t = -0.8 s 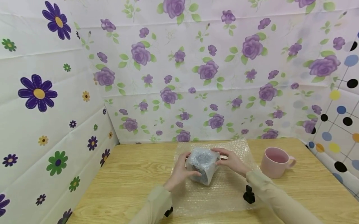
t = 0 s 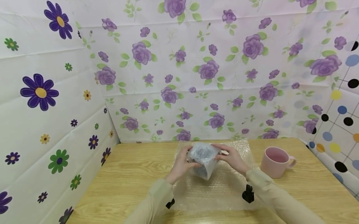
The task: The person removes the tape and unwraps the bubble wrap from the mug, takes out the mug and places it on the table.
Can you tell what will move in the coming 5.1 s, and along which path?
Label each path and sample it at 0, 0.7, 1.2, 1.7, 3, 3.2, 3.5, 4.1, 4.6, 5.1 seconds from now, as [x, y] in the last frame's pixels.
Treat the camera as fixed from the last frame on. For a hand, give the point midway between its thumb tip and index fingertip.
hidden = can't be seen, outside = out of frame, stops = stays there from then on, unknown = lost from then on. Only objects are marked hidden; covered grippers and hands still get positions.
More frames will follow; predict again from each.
clear bubble wrap sheet: [204, 161] [209, 162] [209, 165] stops
left hand: [195, 154] [199, 155] [200, 158] [199, 158] [199, 159] [199, 159] [198, 158] [192, 159] [191, 163] [197, 171]
right hand: [211, 150] [216, 153] [217, 156] [216, 157] [209, 153] [208, 155] stops

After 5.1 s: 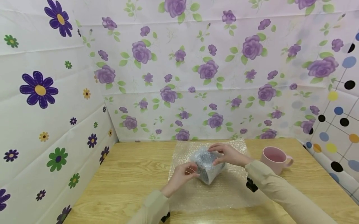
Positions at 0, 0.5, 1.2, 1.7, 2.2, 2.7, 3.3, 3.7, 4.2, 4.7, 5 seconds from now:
left hand: [196, 170] [196, 167] [194, 160] [197, 163] [198, 163] [198, 167] [200, 169] stops

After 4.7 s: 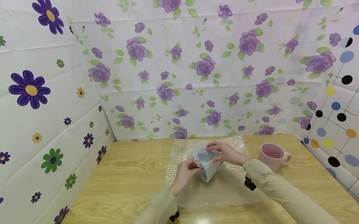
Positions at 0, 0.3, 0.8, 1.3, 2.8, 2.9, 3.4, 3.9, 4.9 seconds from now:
left hand: [198, 166] [198, 168] [199, 168] [199, 168] [200, 170] [200, 170] [199, 170] [193, 171] [184, 153]

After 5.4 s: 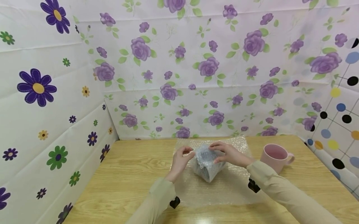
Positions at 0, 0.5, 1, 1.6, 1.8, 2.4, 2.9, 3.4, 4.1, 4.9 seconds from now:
right hand: [208, 154] [208, 153] [211, 144] [219, 137] [219, 139] [227, 138] [228, 135] [219, 142] [214, 154] [213, 159]

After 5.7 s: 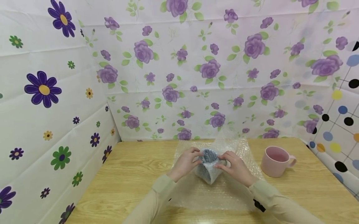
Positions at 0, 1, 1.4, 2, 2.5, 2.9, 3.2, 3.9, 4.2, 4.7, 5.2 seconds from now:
left hand: [201, 157] [195, 149] [190, 147] [179, 147] [174, 149] [173, 149] [172, 147] [176, 141] [179, 141] [188, 143] [197, 149]

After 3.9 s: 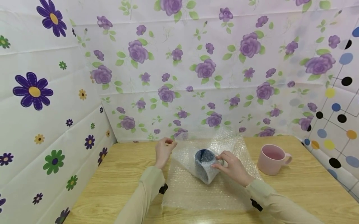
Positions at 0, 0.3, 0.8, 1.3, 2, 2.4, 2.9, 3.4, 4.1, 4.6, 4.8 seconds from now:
left hand: [173, 141] [176, 141] [185, 143] [194, 149] [197, 155] stops
right hand: [211, 163] [211, 163] [211, 163] [212, 163] [211, 162] [211, 160] [210, 153] [207, 150] [202, 150] [206, 149] [210, 148]

